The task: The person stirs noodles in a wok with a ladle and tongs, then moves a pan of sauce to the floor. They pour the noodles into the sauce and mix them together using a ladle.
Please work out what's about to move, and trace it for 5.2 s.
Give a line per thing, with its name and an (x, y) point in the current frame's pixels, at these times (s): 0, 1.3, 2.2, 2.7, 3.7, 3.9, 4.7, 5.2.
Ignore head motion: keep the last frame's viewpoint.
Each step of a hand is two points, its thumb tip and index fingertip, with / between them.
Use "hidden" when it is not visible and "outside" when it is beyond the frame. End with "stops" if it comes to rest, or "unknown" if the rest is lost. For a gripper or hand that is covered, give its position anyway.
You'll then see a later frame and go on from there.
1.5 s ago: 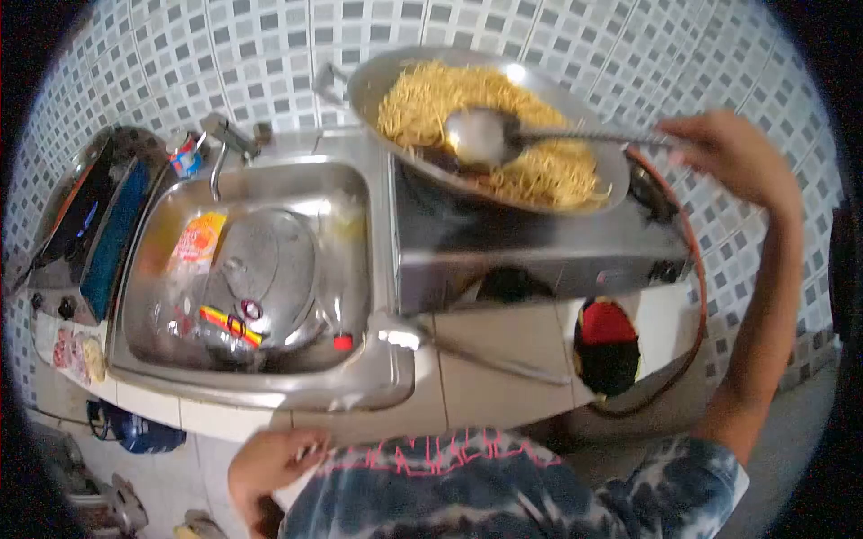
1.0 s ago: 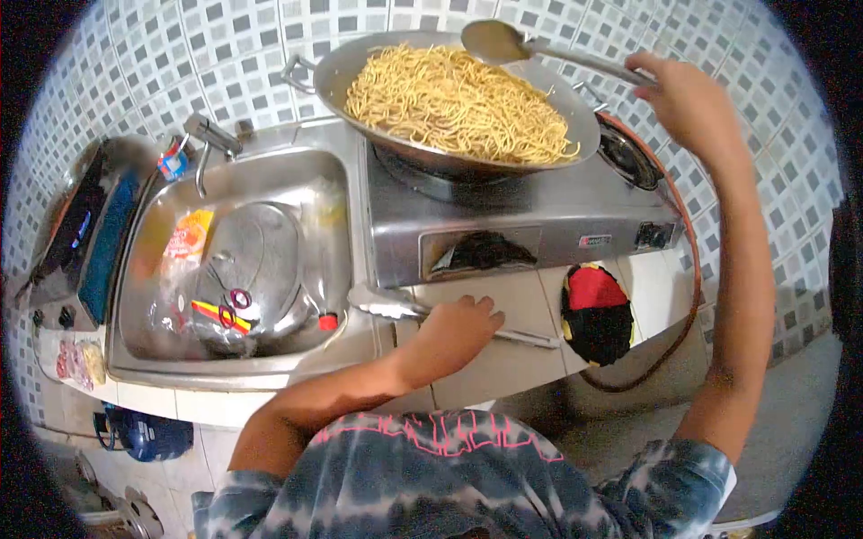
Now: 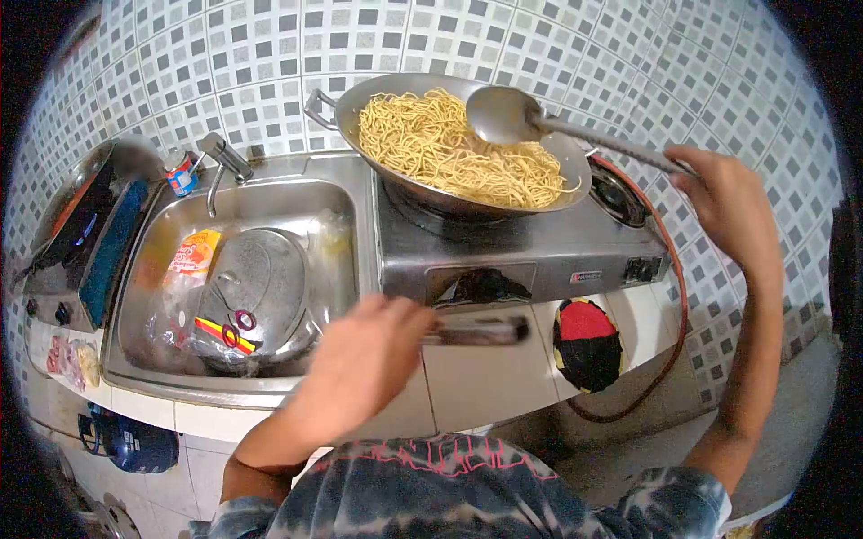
long metal ladle: (580, 135) (515, 131) (506, 92) (456, 84) (454, 124) (460, 129) (513, 104) (508, 116)
metal tongs: (425, 330) (180, 182) (199, 170) (186, 175) (193, 175) (192, 177) (213, 165) (214, 166)
left hand: (409, 347)/(421, 324) (150, 213)/(131, 202) (170, 197)/(152, 188) (157, 204)/(143, 193) (161, 203)/(145, 195) (162, 201)/(144, 194) (179, 192)/(163, 181) (183, 189)/(167, 178)
right hand: (680, 178)/(673, 157) (559, 133)/(555, 135) (560, 89)/(561, 90) (515, 85)/(513, 79) (502, 122)/(498, 128) (509, 124)/(511, 130) (566, 112)/(564, 110) (555, 126)/(556, 117)

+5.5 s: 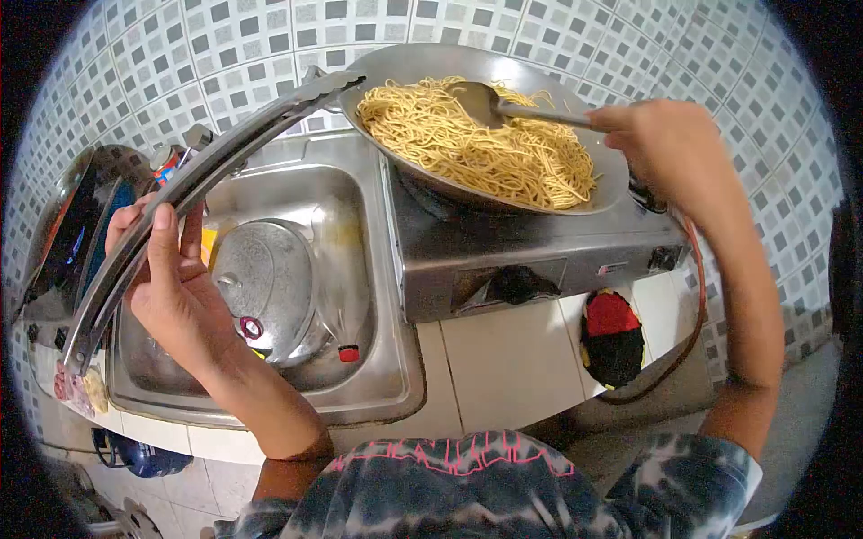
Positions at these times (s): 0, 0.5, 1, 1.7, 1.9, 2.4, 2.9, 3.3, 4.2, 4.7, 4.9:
long metal ladle: (539, 115) (528, 110) (563, 92) (566, 121) (550, 112) (577, 130) (627, 200) (654, 209) (583, 123) (576, 143) (590, 169)
metal tongs: (191, 182) (187, 184) (179, 186) (184, 183) (174, 186) (180, 182) (191, 177) (191, 178) (191, 181) (185, 184) (178, 185)
left hand: (154, 213)/(136, 203) (149, 221)/(131, 210) (139, 224)/(124, 213) (143, 222)/(126, 209) (136, 229)/(118, 215) (140, 224)/(124, 209) (154, 215)/(137, 202) (154, 216)/(134, 204) (147, 222)/(129, 210) (144, 221)/(127, 208) (139, 225)/(123, 214)
right hand: (625, 136)/(613, 119) (588, 116)/(584, 108) (640, 109)/(637, 98) (601, 128)/(602, 127) (579, 115)/(582, 114) (648, 163)/(641, 137) (748, 286)/(741, 248) (781, 267)/(771, 237) (631, 142)/(624, 132) (640, 166)/(644, 156) (666, 196)/(665, 178)

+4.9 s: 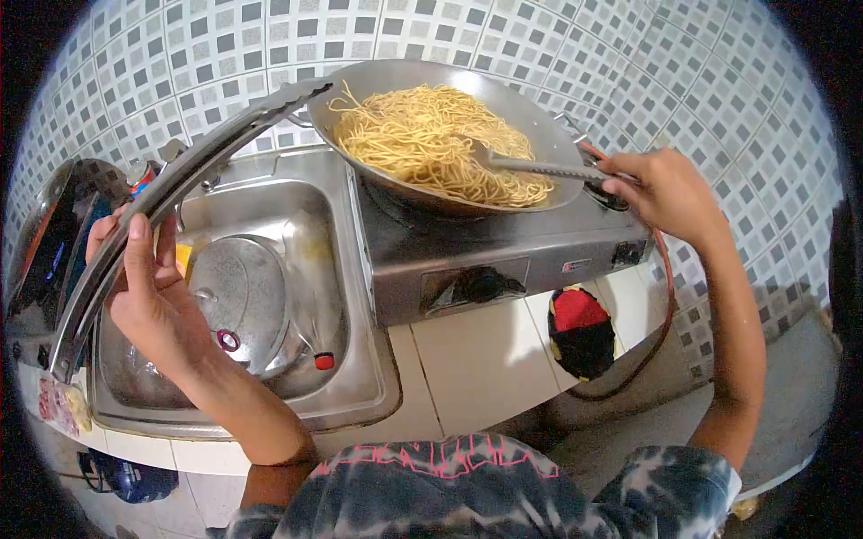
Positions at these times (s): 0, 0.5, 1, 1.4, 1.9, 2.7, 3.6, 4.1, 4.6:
long metal ladle: (542, 168) (586, 127) (500, 113) (490, 109) (531, 140) (590, 189) (510, 111) (569, 116) (512, 116)
metal tongs: (167, 189) (175, 185) (181, 182) (185, 182) (195, 183) (203, 180) (187, 183) (199, 178) (180, 182)
left hand: (131, 224)/(115, 215) (141, 218)/(123, 207) (147, 211)/(127, 203) (152, 210)/(130, 200) (165, 205)/(141, 195) (181, 196)/(158, 186) (154, 212)/(134, 199) (168, 206)/(143, 195) (143, 216)/(123, 203)
right hand: (616, 186)/(614, 170) (657, 144)/(663, 138) (538, 115)/(543, 119) (542, 115)/(541, 110) (645, 178)/(637, 150) (704, 209)/(692, 189) (575, 121)/(573, 106) (622, 129)/(626, 125) (545, 124)/(546, 116)

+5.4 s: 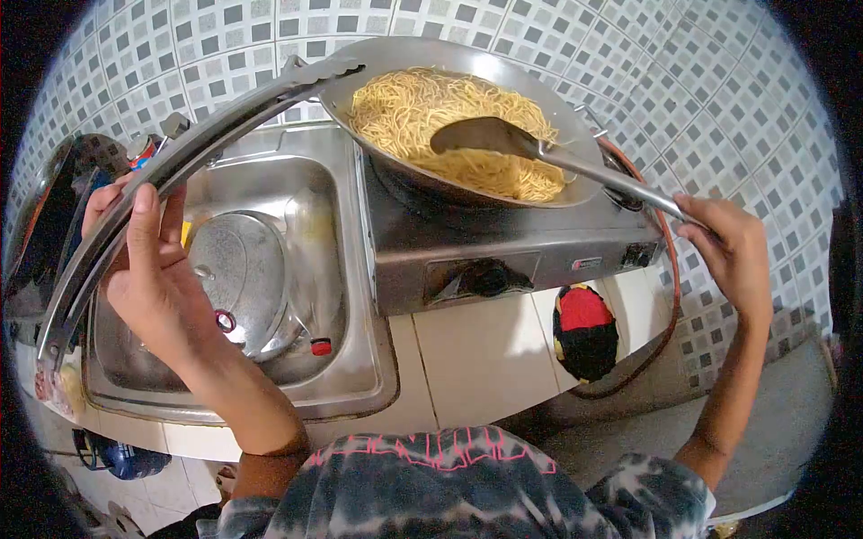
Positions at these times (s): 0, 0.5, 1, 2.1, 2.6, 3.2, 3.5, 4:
long metal ladle: (566, 162) (629, 207) (555, 131) (611, 155) (549, 174) (472, 118) (476, 90) (569, 104)
metal tongs: (173, 164) (176, 161) (168, 163) (171, 165) (167, 162) (146, 173) (143, 172) (153, 168)
left hand: (139, 195)/(122, 179) (143, 189)/(123, 174) (131, 199)/(110, 188) (138, 193)/(117, 182) (130, 196)/(112, 184) (108, 209)/(95, 196) (108, 210)/(95, 197) (118, 201)/(104, 188)
right hand: (688, 230)/(688, 199) (740, 260)/(734, 231) (621, 157)/(619, 140) (661, 167)/(664, 165) (621, 195)/(620, 190) (529, 125)/(536, 108) (534, 103)/(537, 92) (628, 125)/(633, 137)

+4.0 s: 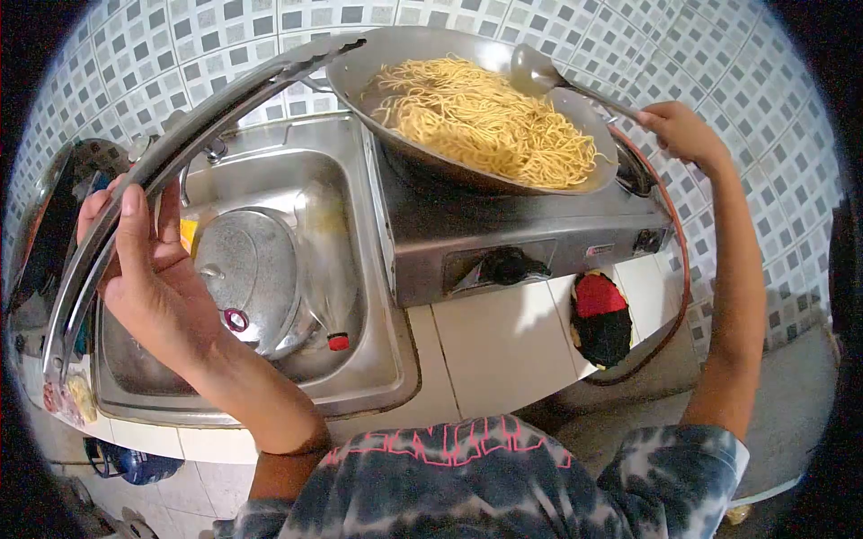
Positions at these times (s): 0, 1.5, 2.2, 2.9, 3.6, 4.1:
long metal ladle: (583, 92) (554, 108) (676, 185) (549, 107) (630, 104) (547, 103)
metal tongs: (162, 162) (167, 157) (195, 151) (213, 171) (221, 182) (203, 174)
left hand: (125, 198)/(108, 186) (133, 193)/(116, 181) (172, 168)/(143, 159) (156, 192)/(111, 189) (213, 227)/(150, 207) (149, 245)/(121, 203)
right hand: (641, 113)/(645, 124) (635, 130)/(625, 105) (780, 243)/(772, 199) (607, 127)/(601, 105) (673, 128)/(678, 125) (570, 107)/(575, 105)

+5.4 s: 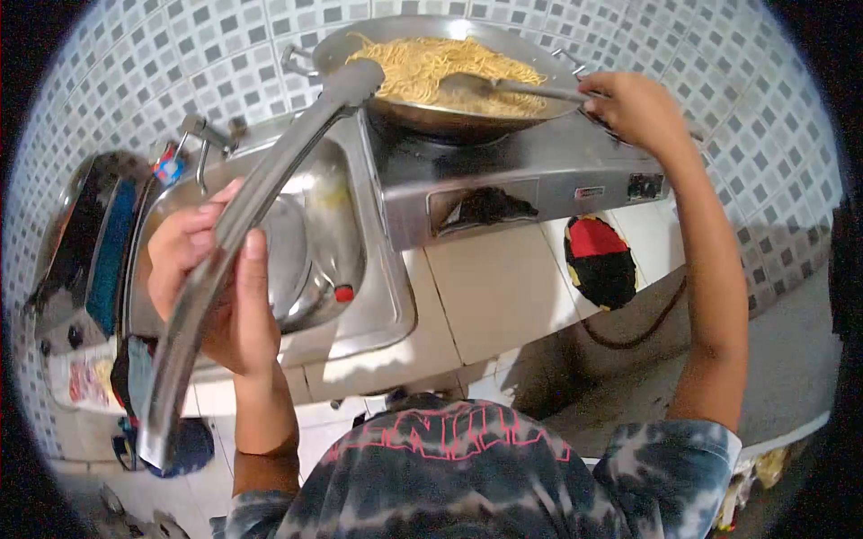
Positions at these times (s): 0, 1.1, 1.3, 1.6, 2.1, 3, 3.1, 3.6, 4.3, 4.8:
long metal ladle: (533, 90) (573, 95) (514, 79) (514, 79) (514, 79) (514, 79) (514, 79) hidden hidden hidden
metal tongs: (240, 222) (484, 241) (480, 332) (467, 329) (460, 309) (460, 309) (460, 309) (460, 309) (460, 309) hidden
red and black pot holder: (600, 261) (600, 261) (600, 261) (600, 261) (596, 256) (117, 406) (123, 397) (87, 269) (74, 199) (65, 206)
blue pot holder with red trim: (135, 380) (135, 380) (135, 380) (135, 380) (135, 380) (85, 394) (78, 401) (39, 352) (44, 286) (33, 311)
dark wok of red sauce: (70, 216) (70, 216) (70, 216) (70, 216) (70, 216) (70, 216) (70, 216) (70, 216) (73, 228) (62, 248)
left hand: (251, 232)/(198, 230) (489, 246)/(523, 242) (463, 380)/(477, 378) (455, 359)/(469, 352) (154, 350)/(132, 328) (75, 416)/(78, 400) (69, 427)/(69, 410) unknown
right hand: (597, 107)/(594, 92) (620, 137)/(605, 89) (679, 123)/(674, 86) (669, 200)/(657, 172) (580, 262)/(587, 244) (131, 413)/(121, 398) (136, 410)/(126, 399) (73, 227)/(80, 228) (71, 182)/(77, 192) (65, 199)/(68, 200)

